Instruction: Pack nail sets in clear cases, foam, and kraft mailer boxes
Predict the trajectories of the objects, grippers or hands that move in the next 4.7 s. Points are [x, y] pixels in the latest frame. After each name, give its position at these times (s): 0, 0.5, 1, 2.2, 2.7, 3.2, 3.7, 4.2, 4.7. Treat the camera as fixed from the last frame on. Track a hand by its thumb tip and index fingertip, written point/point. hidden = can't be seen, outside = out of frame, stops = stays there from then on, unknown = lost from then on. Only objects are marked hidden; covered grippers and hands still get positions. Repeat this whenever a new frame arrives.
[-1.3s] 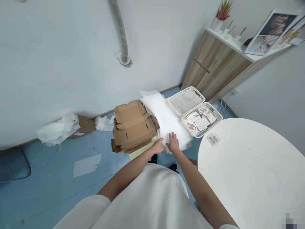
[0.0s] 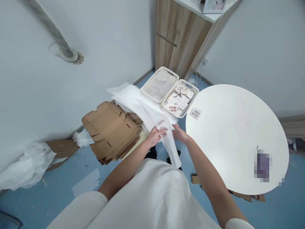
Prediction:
white foam sheet: [161, 129] [199, 128] [211, 139] [208, 138] stops
clear nail set case: [195, 113] [195, 113] [195, 113] [195, 113] [196, 113] [211, 131] [220, 153] stops
left hand: [165, 132]/[165, 122] [199, 140]/[199, 130] [212, 143]/[210, 137] [208, 145]/[212, 139] [193, 119]/[190, 110] [203, 133]/[207, 127] [212, 154]/[216, 150] [209, 162]/[211, 155] [203, 156]/[207, 155]

